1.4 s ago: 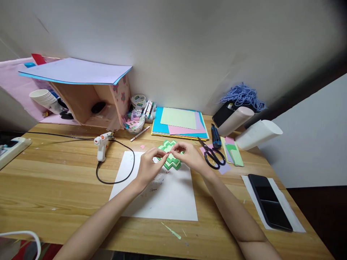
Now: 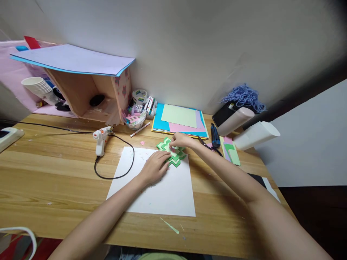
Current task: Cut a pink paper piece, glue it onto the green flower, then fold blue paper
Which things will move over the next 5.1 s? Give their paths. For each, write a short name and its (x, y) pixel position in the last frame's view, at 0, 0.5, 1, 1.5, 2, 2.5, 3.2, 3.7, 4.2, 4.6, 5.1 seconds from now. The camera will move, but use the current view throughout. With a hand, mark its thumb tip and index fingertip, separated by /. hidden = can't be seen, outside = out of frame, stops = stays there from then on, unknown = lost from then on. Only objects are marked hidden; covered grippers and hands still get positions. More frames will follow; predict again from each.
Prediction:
left hand: (169, 163)/(174, 156) (168, 163)/(174, 157) (168, 163)/(174, 157) (168, 163)/(174, 157) (168, 163)/(174, 157) (168, 163)/(173, 156) (169, 153)/(173, 147) (169, 153)/(173, 147) (169, 152)/(172, 145) (168, 152)/(172, 146) (169, 156)/(163, 143)
right hand: (171, 147)/(175, 147) (172, 147)/(175, 149) (172, 146)/(171, 148) (172, 145)/(171, 149) (173, 146)/(171, 149) (185, 140)/(185, 141) (184, 149)/(184, 146) (186, 148)/(185, 147) (186, 148)/(185, 147) (186, 147)/(185, 147) (181, 148)/(184, 146)

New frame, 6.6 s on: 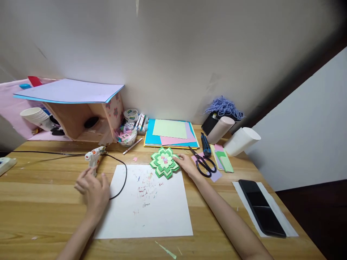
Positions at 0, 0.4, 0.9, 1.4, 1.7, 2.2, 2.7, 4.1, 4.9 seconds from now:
white hot glue gun: (94, 158) (96, 159) (179, 161) (184, 158) (184, 161) (182, 162) (182, 162) (126, 163) (101, 162)
left hand: (105, 173)/(97, 167) (101, 171)/(95, 175) (175, 179)/(172, 180) (165, 180)/(171, 178) (163, 181)/(167, 181) (161, 181)/(164, 183) (161, 181)/(164, 183) (112, 192)/(110, 183) (88, 177)/(94, 171)
right hand: (173, 157)/(173, 158) (184, 153)/(183, 151) (171, 169)/(167, 163) (181, 165)/(181, 170) (182, 166)/(183, 172) (181, 168)/(182, 173) (181, 168)/(184, 174) (105, 185)/(111, 173) (92, 176)/(95, 167)

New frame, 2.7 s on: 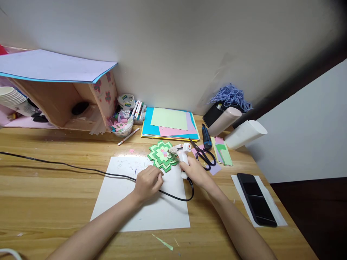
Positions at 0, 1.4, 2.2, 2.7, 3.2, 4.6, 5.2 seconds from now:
white hot glue gun: (182, 155) (120, 156) (93, 153) (84, 151) stops
small pink paper piece: (132, 151) (132, 151) (132, 151) (132, 153) (127, 152) (148, 155) (160, 154)
left hand: (159, 175)/(163, 177) (103, 191)/(100, 181) (78, 171)/(84, 164) (90, 173)/(88, 159) (123, 156)/(125, 153) (147, 156)/(148, 157) (159, 153)/(160, 156)
right hand: (181, 162)/(184, 168) (94, 185)/(102, 169) (82, 169)/(85, 159) (132, 151)/(133, 152) (127, 152)/(131, 151) (147, 156)/(146, 156) (163, 155)/(161, 155)

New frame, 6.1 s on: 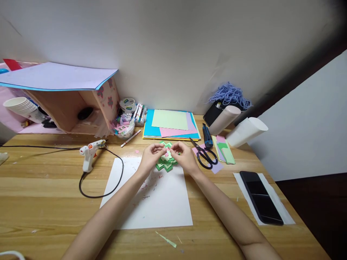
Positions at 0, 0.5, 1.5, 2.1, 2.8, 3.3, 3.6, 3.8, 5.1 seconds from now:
left hand: (168, 149)/(165, 146) (167, 152)/(165, 147) (172, 165)/(175, 160) (172, 165)/(174, 161) (171, 165)/(173, 167) (172, 165)/(173, 166) (171, 165)/(172, 168) (171, 166)/(172, 168) (171, 165)/(173, 166)

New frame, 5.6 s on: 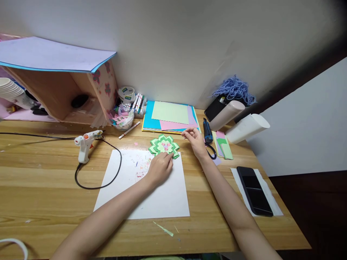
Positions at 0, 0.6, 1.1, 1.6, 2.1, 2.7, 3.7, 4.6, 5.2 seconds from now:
green layered paper flower: (164, 147) (164, 147) (164, 147) (166, 151) (161, 154) (159, 155) (168, 143) (165, 146) (149, 127)
small pink paper piece: (165, 145) (165, 145) (165, 145) (167, 150) (163, 153) (160, 152) (169, 140) (166, 143) (149, 123)
small pink paper piece: (168, 147) (168, 147) (168, 147) (169, 151) (165, 154) (162, 153) (171, 142) (168, 144) (151, 125)
left hand: (171, 159)/(174, 155) (171, 159)/(174, 155) (157, 152)/(158, 146) (153, 154)/(148, 144) (152, 158)/(152, 153) (152, 159)/(152, 154) (134, 149)/(133, 143) (147, 158)/(152, 155) (148, 159)/(152, 158)
right hand: (185, 132)/(185, 133) (174, 143)/(171, 144) (180, 143)/(180, 142) (177, 148)/(175, 145) (173, 151)/(171, 146) (171, 151)/(170, 145) (180, 144)/(180, 140) (178, 146)/(177, 142) (157, 121)/(157, 123)

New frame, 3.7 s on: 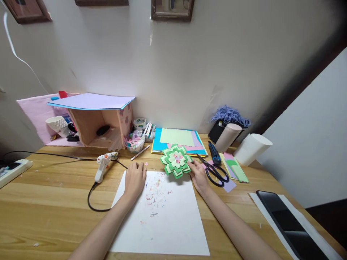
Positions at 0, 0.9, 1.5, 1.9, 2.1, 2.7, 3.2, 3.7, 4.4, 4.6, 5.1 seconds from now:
green layered paper flower: (176, 161) (174, 164) (159, 148) (156, 150) stops
small pink paper piece: (177, 158) (175, 161) (159, 144) (157, 147) stops
small pink paper piece: (179, 160) (176, 162) (161, 145) (158, 148) stops
bunch of green, purple, pink and blue paper sheets: (179, 139) (179, 139) (179, 139) (179, 139) (179, 139) (188, 124) (181, 136) (181, 131) (184, 131) (183, 134) (180, 139)
left hand: (145, 168)/(145, 163) (158, 174)/(162, 173) (159, 176)/(162, 176) (159, 177)/(163, 177) stops
right hand: (188, 162)/(188, 159) (186, 163)/(185, 161) (166, 142)/(166, 145) (180, 144)/(178, 139) (186, 145)/(186, 143) (200, 132)/(197, 128) (190, 144)/(190, 142) (193, 133)/(194, 135) (195, 128)/(195, 129) (195, 129)/(194, 131) (190, 145)/(190, 145)

